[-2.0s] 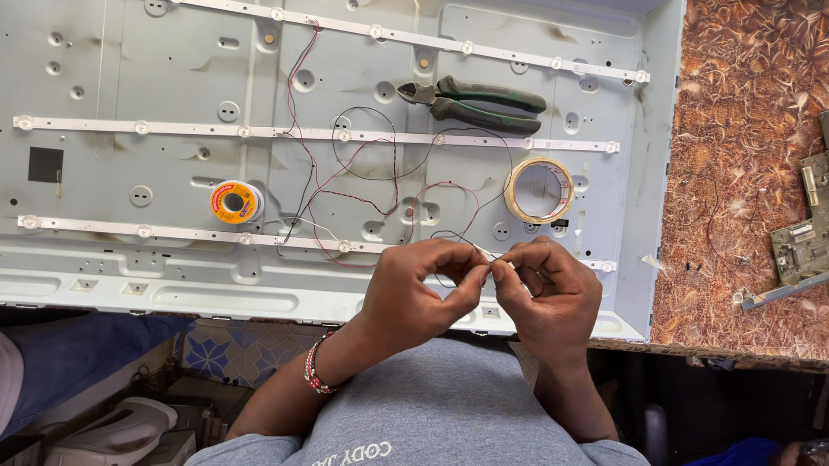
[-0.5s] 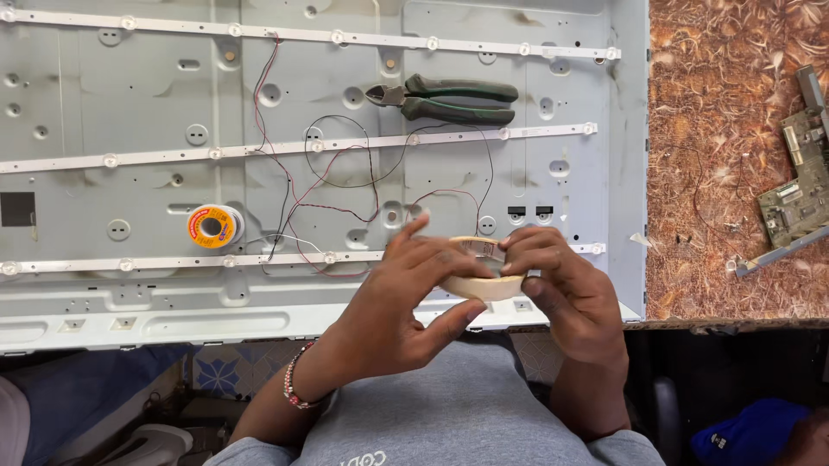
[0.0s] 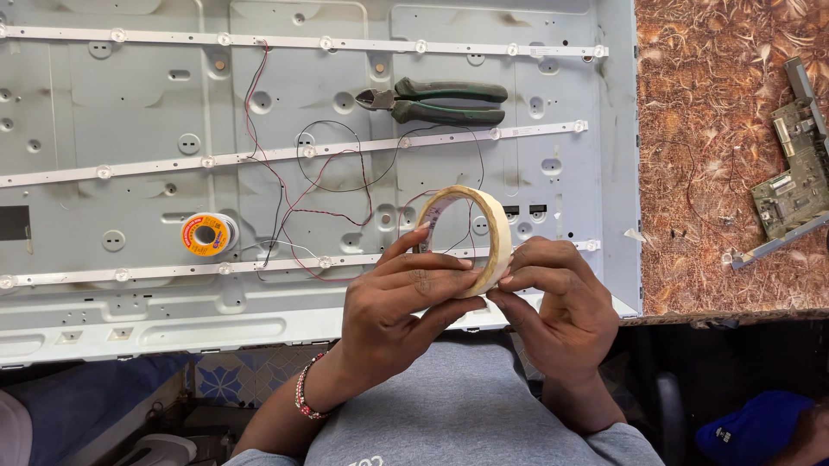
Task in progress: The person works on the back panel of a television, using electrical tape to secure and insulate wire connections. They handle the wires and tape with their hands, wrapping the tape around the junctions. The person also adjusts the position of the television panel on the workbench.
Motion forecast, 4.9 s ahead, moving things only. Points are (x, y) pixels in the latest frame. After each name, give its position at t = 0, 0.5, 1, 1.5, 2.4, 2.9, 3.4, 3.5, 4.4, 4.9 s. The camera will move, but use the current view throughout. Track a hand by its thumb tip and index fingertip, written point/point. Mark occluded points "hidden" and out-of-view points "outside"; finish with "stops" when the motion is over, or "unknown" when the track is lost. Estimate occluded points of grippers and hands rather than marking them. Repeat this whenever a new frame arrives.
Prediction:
roll of cream tape: (462, 242) (464, 244) (466, 245) (459, 244) (460, 242) (465, 248) (457, 239) (457, 239) (450, 228) (461, 247)
left hand: (480, 304)/(477, 279) (485, 303)/(484, 281) (485, 303)/(487, 283) (487, 300)/(485, 283) (479, 296)/(488, 281) (474, 299)/(493, 287) (481, 292)/(487, 276) (483, 291)/(488, 275) (473, 274)/(475, 259) (468, 278)/(472, 267)
right hand: (493, 288)/(508, 281) (496, 291)/(515, 289) (496, 289)/(512, 288) (498, 288)/(514, 283) (507, 283)/(521, 277) (511, 288)/(519, 282) (502, 283)/(521, 272) (503, 279)/(517, 276) (489, 266)/(505, 248) (470, 279)/(483, 277)

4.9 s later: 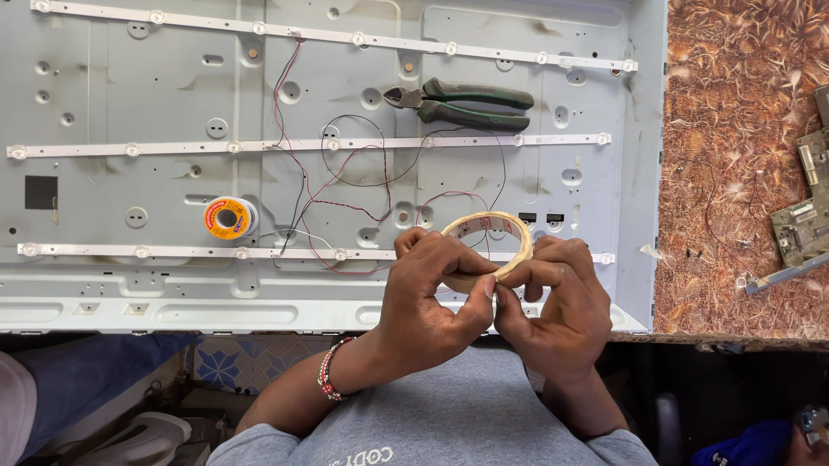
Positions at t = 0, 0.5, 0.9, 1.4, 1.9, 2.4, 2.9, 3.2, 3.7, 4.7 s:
roll of cream tape: (486, 249) (469, 223) (516, 221) (533, 203) stops
thin red and black wires: (389, 214) (389, 214) (389, 214) (389, 214) (380, 196) (372, 252) (391, 225) (403, 244) (393, 255) (414, 246)
small piece of cream tape: hidden (582, 292) (558, 231) (541, 246) (522, 264) (500, 283) (524, 359) (480, 319) (403, 250) (417, 235)
left hand: (493, 279)/(498, 269) (471, 242)/(472, 227) (500, 256)/(507, 243) (314, 207)/(312, 179) (353, 174)/(355, 178) (360, 270)/(388, 296) (382, 230)/(397, 225) (388, 241)/(393, 236) (381, 248)/(379, 239) (399, 248)/(394, 239)
right hand: (493, 280)/(506, 280) (589, 295)/(586, 289) (521, 260)/(556, 231) (530, 241)/(557, 215) (460, 260)/(498, 224) (472, 305)/(484, 291) (519, 391)/(506, 378) (508, 313)/(509, 272) (416, 248)/(407, 242) (427, 235)/(425, 230)

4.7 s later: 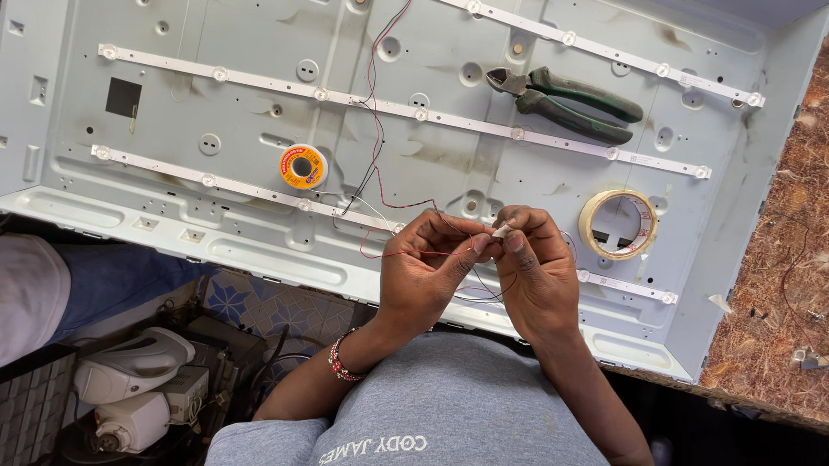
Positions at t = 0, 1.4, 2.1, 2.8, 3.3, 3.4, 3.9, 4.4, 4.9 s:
small piece of cream tape: (501, 230) (499, 239) (491, 241) (489, 251) (493, 252) (492, 255) (493, 255) (491, 239) (489, 229)
left hand: (487, 241)/(481, 230) (485, 250)/(480, 238) (481, 254)/(477, 244) (479, 251)/(476, 236) (483, 253)/(478, 236) (486, 257)/(478, 240) (490, 262)/(474, 249) (480, 245)/(470, 214) (484, 252)/(478, 235)
right hand: (513, 233)/(509, 226) (499, 253)/(508, 246) (498, 253)/(501, 240) (491, 264)/(502, 251) (502, 254)/(502, 250) (502, 254)/(501, 251) (495, 258)/(501, 256) (492, 252)/(509, 248) (489, 235)/(491, 232)

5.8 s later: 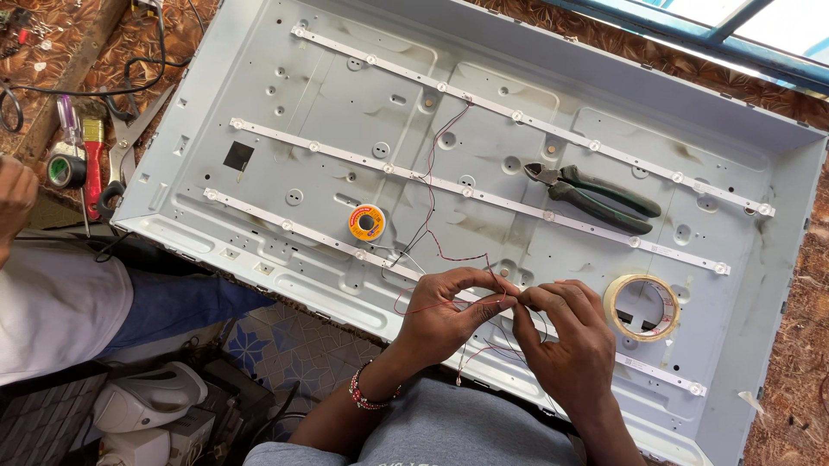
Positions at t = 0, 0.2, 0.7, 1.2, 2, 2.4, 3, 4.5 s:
small piece of cream tape: (518, 289) (517, 290) (508, 295) (515, 296) (519, 304) hidden hidden (576, 321)
left hand: (513, 301)/(513, 292) (507, 292)/(507, 284) (503, 287)/(498, 279) (509, 298)/(504, 287) (513, 308)/(510, 293) (509, 303)/(508, 294) (514, 310)/(516, 308) (499, 296)/(484, 285)
right hand: (514, 299)/(521, 300) (516, 303)/(521, 295) (520, 296)/(516, 294) (522, 296)/(524, 295) (522, 307)/(524, 299) (521, 300)/(525, 289) (521, 307)/(524, 314) (541, 332)/(585, 328)

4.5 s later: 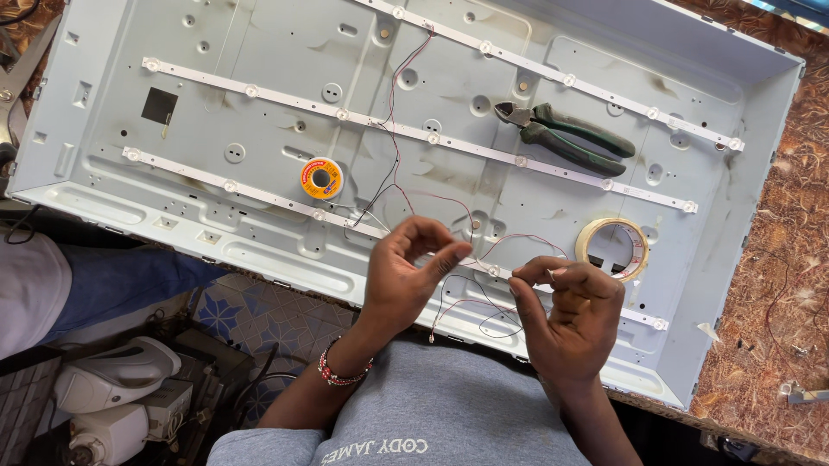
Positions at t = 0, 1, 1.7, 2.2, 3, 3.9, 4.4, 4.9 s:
thin red and black wires: (468, 251) (480, 253) (481, 255) (473, 253) (477, 254) (479, 256) stops
small piece of cream tape: (552, 273) (486, 245) (486, 247) (477, 250) (479, 253) (484, 253) stops
left hand: (470, 252)/(453, 241) (477, 256)/(479, 235) (480, 254)/(482, 235) (470, 249)/(476, 238) (474, 253)/(480, 243) (477, 252)/(481, 245) (475, 254)/(483, 246) (481, 256)/(486, 239)
right hand: (515, 287)/(561, 280) (499, 254)/(493, 248) (503, 259)/(490, 247) (491, 267)/(484, 245) (486, 255)/(491, 248) (490, 255)/(504, 235) (485, 248)/(494, 244) (491, 254)/(498, 256)

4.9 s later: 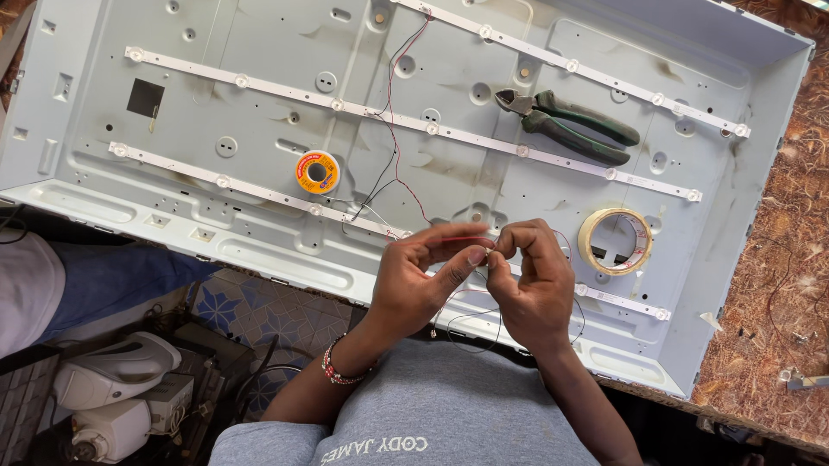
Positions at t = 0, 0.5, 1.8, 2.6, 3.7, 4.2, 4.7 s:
roll of cream tape: (615, 241) (615, 241) (615, 241) (615, 241) (611, 237) (669, 238) hidden
thin red and black wires: (486, 251) (482, 241) (478, 261) (480, 254) (443, 229) (466, 235) (464, 215)
left hand: (483, 252)/(487, 235) (482, 246)/(479, 235) (476, 261)/(483, 256) (479, 256)/(480, 246) (433, 227)/(442, 224) (451, 232)/(445, 236) (440, 212)/(448, 207)
right hand: (492, 250)/(499, 251) (487, 253)/(493, 238) (483, 269)/(482, 278) (479, 251)/(485, 258) (584, 258)/(586, 242) (658, 275)/(664, 264) unknown

